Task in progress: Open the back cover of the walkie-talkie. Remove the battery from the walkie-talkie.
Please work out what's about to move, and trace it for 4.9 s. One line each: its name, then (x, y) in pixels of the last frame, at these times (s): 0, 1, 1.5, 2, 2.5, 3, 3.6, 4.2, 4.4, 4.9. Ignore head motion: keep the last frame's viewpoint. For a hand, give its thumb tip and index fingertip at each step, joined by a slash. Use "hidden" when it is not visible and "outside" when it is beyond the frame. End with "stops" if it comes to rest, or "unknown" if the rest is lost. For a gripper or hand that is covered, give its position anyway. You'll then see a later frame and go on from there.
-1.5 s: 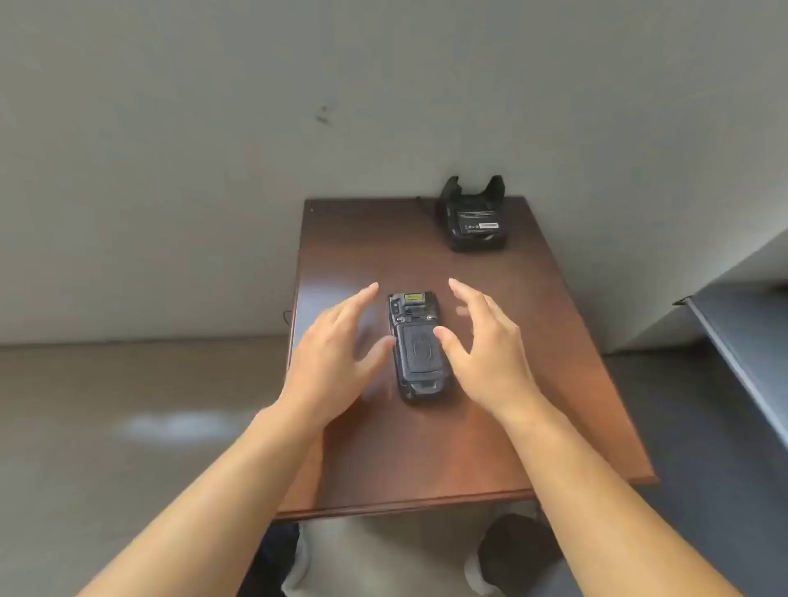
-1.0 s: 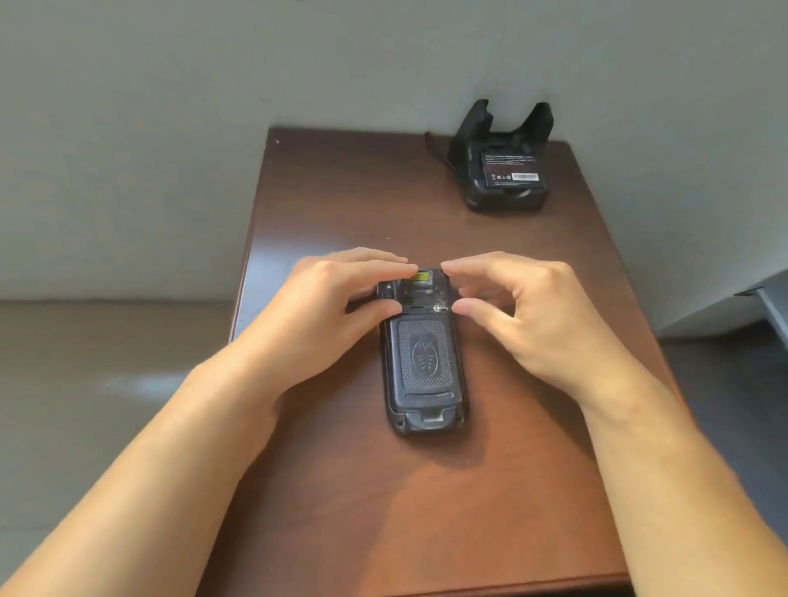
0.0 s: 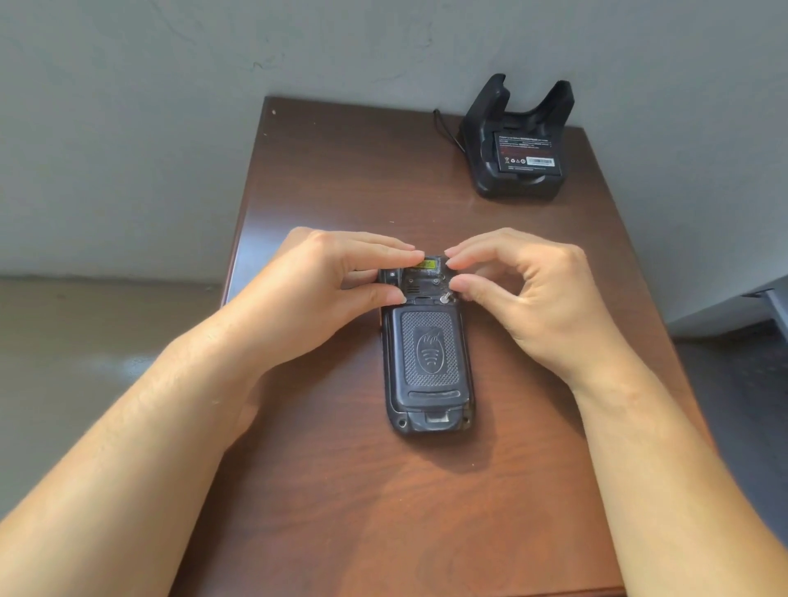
black textured back cover: (430, 354) (430, 354) (430, 354) (430, 354) (430, 354) (430, 354) (422, 343) (547, 330) (542, 363) (543, 370)
left hand: (397, 294)/(415, 253) (395, 295)/(416, 253) (392, 288)/(417, 252) (395, 286)/(400, 259) (402, 283)/(400, 258) (394, 285)/(400, 260) stops
right hand: (455, 280)/(456, 270) (456, 303)/(445, 292) (446, 283)/(447, 250) (421, 276)/(434, 245) (404, 283)/(421, 245) (413, 334)/(415, 294) (391, 295)/(425, 286) (554, 286)/(535, 275) (539, 321)/(524, 310) (527, 329)/(525, 300)

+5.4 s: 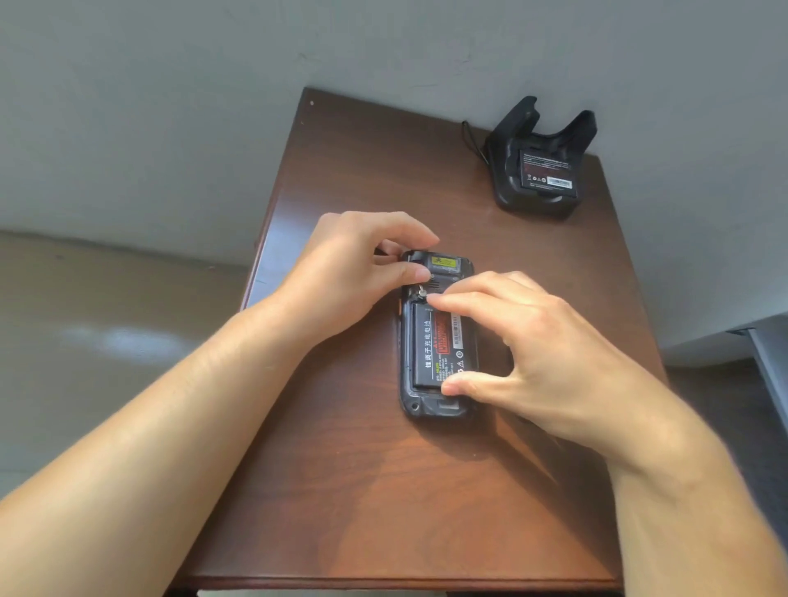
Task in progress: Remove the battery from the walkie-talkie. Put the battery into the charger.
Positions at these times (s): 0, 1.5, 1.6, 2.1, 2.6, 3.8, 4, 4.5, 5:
black battery with bright red label: (438, 347) (452, 352) (452, 351) (455, 349) (446, 347) (511, 279) (527, 292) stops
right hand: (442, 391)/(426, 297) (443, 376)/(403, 350) (442, 373)/(404, 347) (447, 384)/(413, 346) (442, 392)/(403, 345) (488, 276)/(528, 263) (540, 211)/(572, 175) (555, 195)/(547, 160) (557, 188)/(547, 162)

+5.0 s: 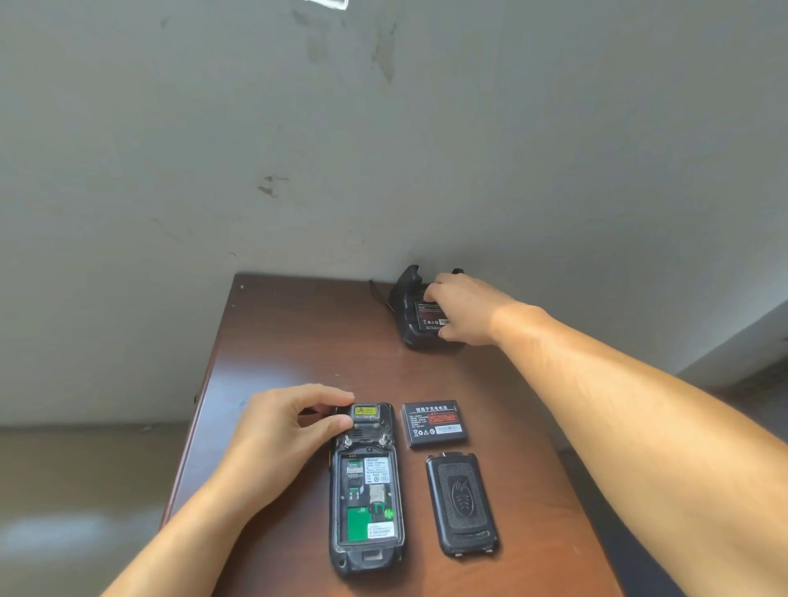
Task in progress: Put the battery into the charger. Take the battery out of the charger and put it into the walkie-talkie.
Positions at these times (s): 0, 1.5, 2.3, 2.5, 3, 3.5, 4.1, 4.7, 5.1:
black battery with dark red label: (432, 316) (395, 382) (345, 483) (345, 474) (375, 515) (371, 515) (364, 494) stops
left hand: (348, 427)/(354, 404) (338, 424)/(345, 402) (337, 507)/(336, 501) (345, 501)/(343, 493) (377, 553)/(357, 472) (363, 559)/(352, 492) (358, 525)/(342, 465) (359, 526)/(347, 465) (335, 513)/(344, 456)
right hand: (446, 328)/(435, 307) (421, 395)/(382, 362) (383, 494)/(341, 417) (360, 568)/(368, 484) (404, 552)/(397, 513) (392, 549)/(388, 509) (391, 523)/(378, 494) (386, 522)/(385, 487) (458, 475)/(487, 428)

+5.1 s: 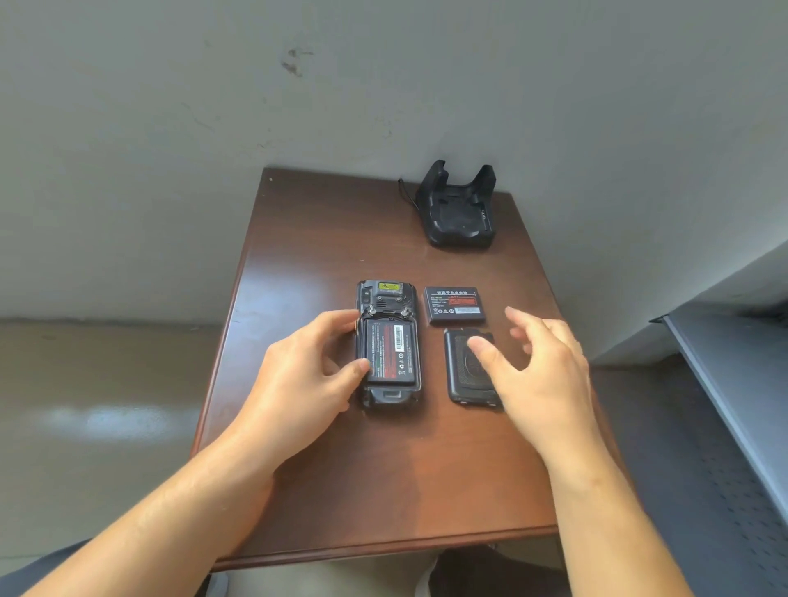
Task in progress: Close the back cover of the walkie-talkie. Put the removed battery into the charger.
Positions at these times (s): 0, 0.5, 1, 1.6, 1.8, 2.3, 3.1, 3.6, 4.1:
black textured back cover: (470, 366) (492, 371) (393, 337) (383, 346) (384, 349) (388, 346) stops
left hand: (362, 361)/(370, 316) (356, 359)/(366, 324) (386, 419)/(370, 292) (377, 415)/(390, 316) (379, 416)/(390, 345) (378, 343)/(380, 326) (380, 319)/(377, 306) (380, 323)/(367, 313) (376, 322)/(364, 313)
right hand: (474, 340)/(505, 307) (491, 340)/(500, 328) (417, 305)/(416, 289) (404, 326)/(402, 305) (402, 330)/(404, 287) (400, 331)/(407, 313) (404, 326)/(413, 314) (404, 326)/(415, 315) (416, 320)/(424, 297)

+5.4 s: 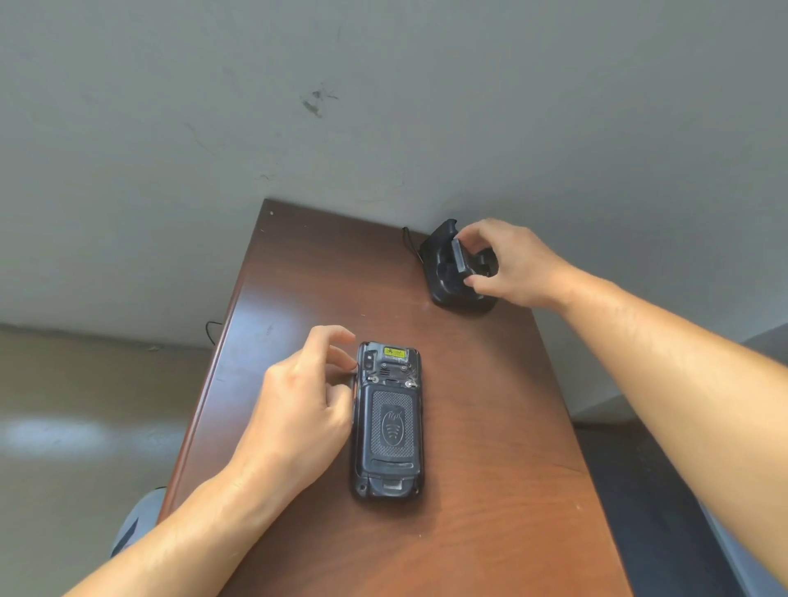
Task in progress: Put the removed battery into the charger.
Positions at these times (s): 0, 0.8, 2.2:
black battery with bright red label: (462, 259) (470, 271) (476, 273)

